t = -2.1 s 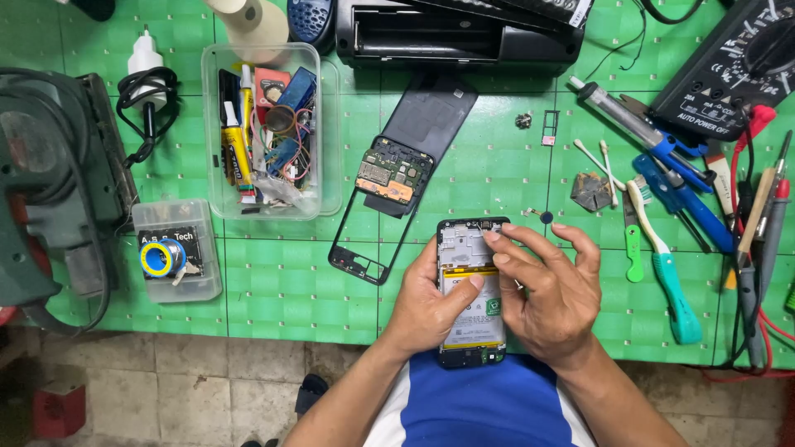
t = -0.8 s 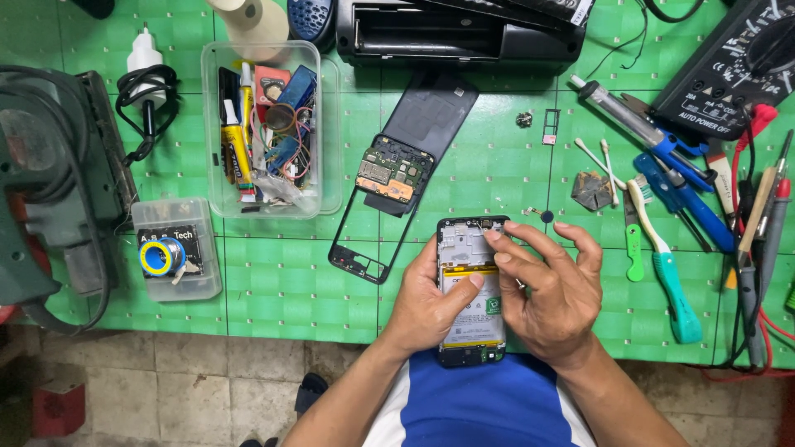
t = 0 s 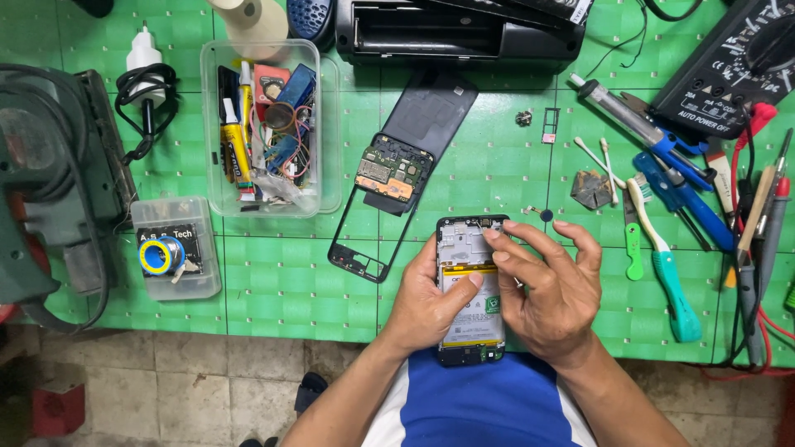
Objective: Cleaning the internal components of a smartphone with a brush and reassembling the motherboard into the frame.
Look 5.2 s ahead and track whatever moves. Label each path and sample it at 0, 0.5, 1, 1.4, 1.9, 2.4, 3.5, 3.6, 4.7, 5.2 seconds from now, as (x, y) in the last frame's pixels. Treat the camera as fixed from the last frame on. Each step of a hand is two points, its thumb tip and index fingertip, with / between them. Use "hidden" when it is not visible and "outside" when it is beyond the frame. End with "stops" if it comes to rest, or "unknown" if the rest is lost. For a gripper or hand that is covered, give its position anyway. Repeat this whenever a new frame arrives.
opened smartphone with exposed battery: (472, 292) (472, 292) (472, 291) (472, 292) (472, 292) (471, 292) (470, 293) (470, 293) (460, 319) (468, 318)
left hand: (476, 277)/(475, 241) (475, 276)/(475, 242) (475, 274)/(474, 240) (475, 276)/(474, 241) (475, 274)/(474, 240) (476, 276)/(476, 242) (477, 275)/(474, 242) (477, 273)/(474, 243) (467, 300)/(463, 238) (475, 301)/(481, 240)
right hand: (498, 251)/(494, 259) (497, 252)/(493, 260) (497, 254)/(493, 261) (497, 251)/(493, 259) (497, 253)/(493, 260) (499, 251)/(496, 259) (497, 247)/(493, 256) (499, 246)/(498, 257) (600, 284)/(609, 287) (668, 263)/(686, 256)

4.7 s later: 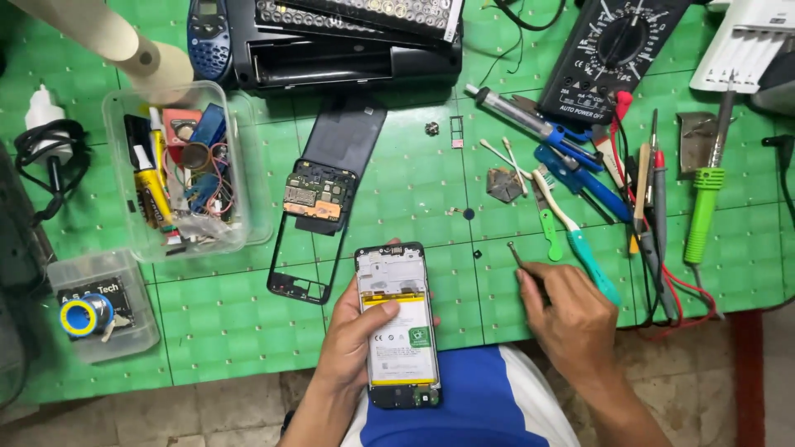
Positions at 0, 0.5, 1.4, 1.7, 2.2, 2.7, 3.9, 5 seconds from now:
teal and white toothbrush: (576, 236) (576, 234) (476, 251) (473, 250) (468, 251) (470, 248) (470, 228) (459, 244)
left hand: (400, 306)/(393, 247) (404, 305)/(406, 247) (362, 274)/(423, 265) (366, 274)/(425, 265) (366, 274)/(420, 258) (368, 277)/(420, 261) (364, 275)/(406, 247) (365, 273)/(424, 264)
right hand: (521, 270)/(528, 271) (577, 241)/(590, 232) (515, 278)/(461, 252) (505, 276)/(454, 246) (507, 267)/(451, 247) (515, 272)/(464, 245) (512, 251)/(465, 231) (501, 261)/(455, 244)

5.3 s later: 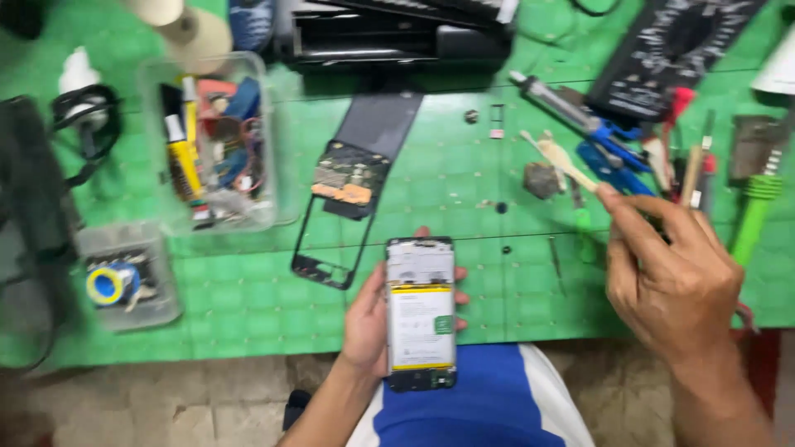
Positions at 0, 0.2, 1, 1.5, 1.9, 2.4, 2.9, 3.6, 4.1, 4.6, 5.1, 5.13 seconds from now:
teal and white toothbrush: (607, 196) (667, 257) (620, 245) stops
thin metal precision screwdriver: (556, 264) (556, 264) (556, 264) (579, 251) (508, 235) (452, 237) (451, 238) hidden hidden hidden hidden hidden
left hand: (384, 262)/(428, 232) (387, 262)/(429, 228) (388, 254)/(431, 222) (390, 254)/(436, 224) (390, 254)/(436, 226) (392, 255)/(452, 249) stops
right hand: (637, 220)/(600, 188) (661, 266)/(669, 238) (551, 260)/(568, 255) (576, 257)/(595, 244) (512, 240)/(520, 232) (470, 244)/(473, 237) (467, 249)/(468, 241) stops

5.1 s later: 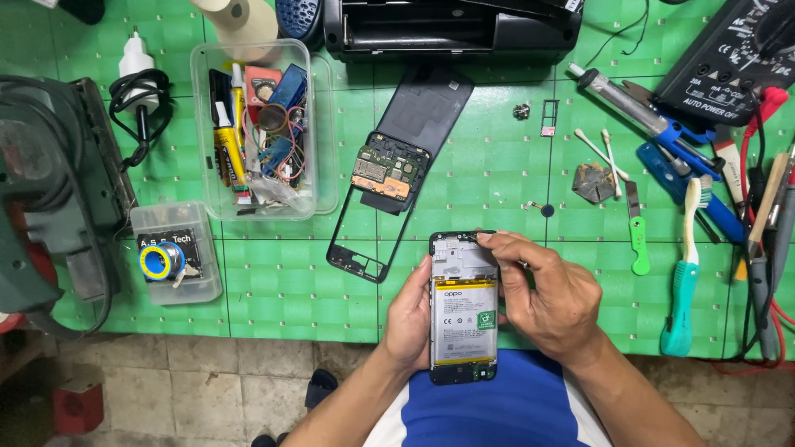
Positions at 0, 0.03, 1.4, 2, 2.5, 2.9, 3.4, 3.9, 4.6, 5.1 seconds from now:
thin metal precision screwdriver: hidden hidden hidden hidden hidden hidden hidden hidden (636, 278) (615, 286)
left hand: (430, 258)/(484, 249) (430, 258)/(484, 250) (431, 258)/(484, 250) (431, 256)/(484, 251) (430, 256)/(483, 249) (430, 257)/(476, 247) (430, 256)/(481, 249) (429, 257)/(478, 246) (426, 252)/(491, 249) (430, 257)/(473, 224)
right hand: (504, 254)/(504, 247) (503, 255)/(504, 247) (500, 254)/(499, 255) (500, 256)/(501, 245) (499, 257)/(502, 246) (497, 258)/(500, 246) (497, 256)/(500, 244) (499, 261)/(498, 246) (624, 281)/(640, 261) (705, 280)/(731, 279)

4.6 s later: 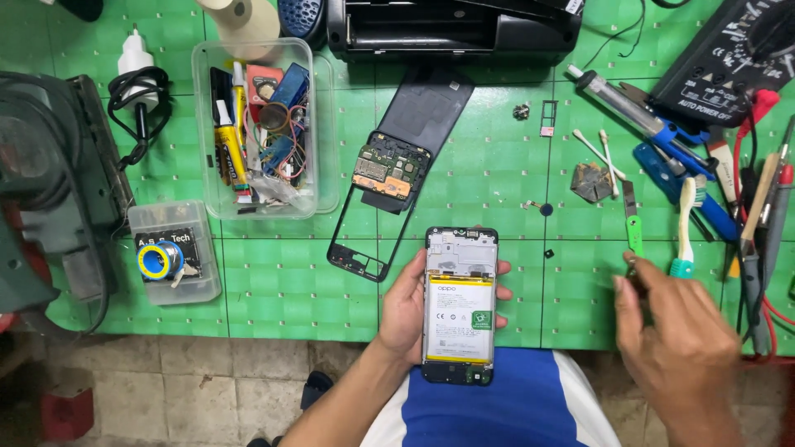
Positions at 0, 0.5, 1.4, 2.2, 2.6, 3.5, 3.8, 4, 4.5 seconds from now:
opened smartphone with exposed battery: (460, 305) (461, 309) (464, 311) (465, 310) (464, 310) (478, 288) (453, 266) stops
teal and white toothbrush: (683, 261) (683, 261) (560, 250) (561, 242) (580, 221) (691, 235) (671, 252) (657, 259) (637, 233)
thin metal precision screwdriver: (632, 276) (612, 284) (612, 284) (612, 284) (612, 284) (612, 284) (612, 284) (612, 284) hidden
left hand: (426, 250)/(490, 247) (430, 256)/(472, 223) (434, 253)/(497, 254) (435, 252)/(497, 251) (434, 252)/(482, 234) (498, 334)/(474, 214) (525, 284)/(468, 209) (520, 274)/(460, 203) (513, 283)/(464, 207)
right hand: (621, 278)/(637, 258) (699, 277)/(724, 276) (586, 273)/(542, 245) (583, 255)/(538, 232) (582, 226)/(559, 210) (698, 237)/(687, 206) (681, 255)/(669, 226) (661, 261)/(651, 233) (634, 249)/(625, 219)

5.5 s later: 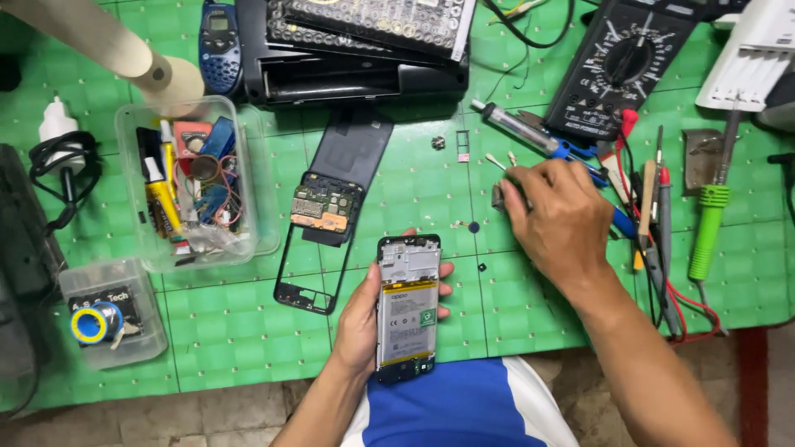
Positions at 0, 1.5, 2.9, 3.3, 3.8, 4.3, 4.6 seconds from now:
white cotton swab: (506, 170) (420, 248) (429, 240) (407, 246) (411, 249) (409, 248) (405, 242)
left hand: (374, 265)/(414, 234) (379, 269)/(412, 257) (367, 261)/(425, 250) (368, 261)/(410, 237) (379, 266)/(427, 266) stops
right hand: (504, 177)/(512, 174) (424, 244)/(430, 242) (435, 235)/(435, 234) (413, 238)/(419, 243) (415, 243)/(433, 253) (411, 245)/(429, 250) (422, 260)/(426, 250)

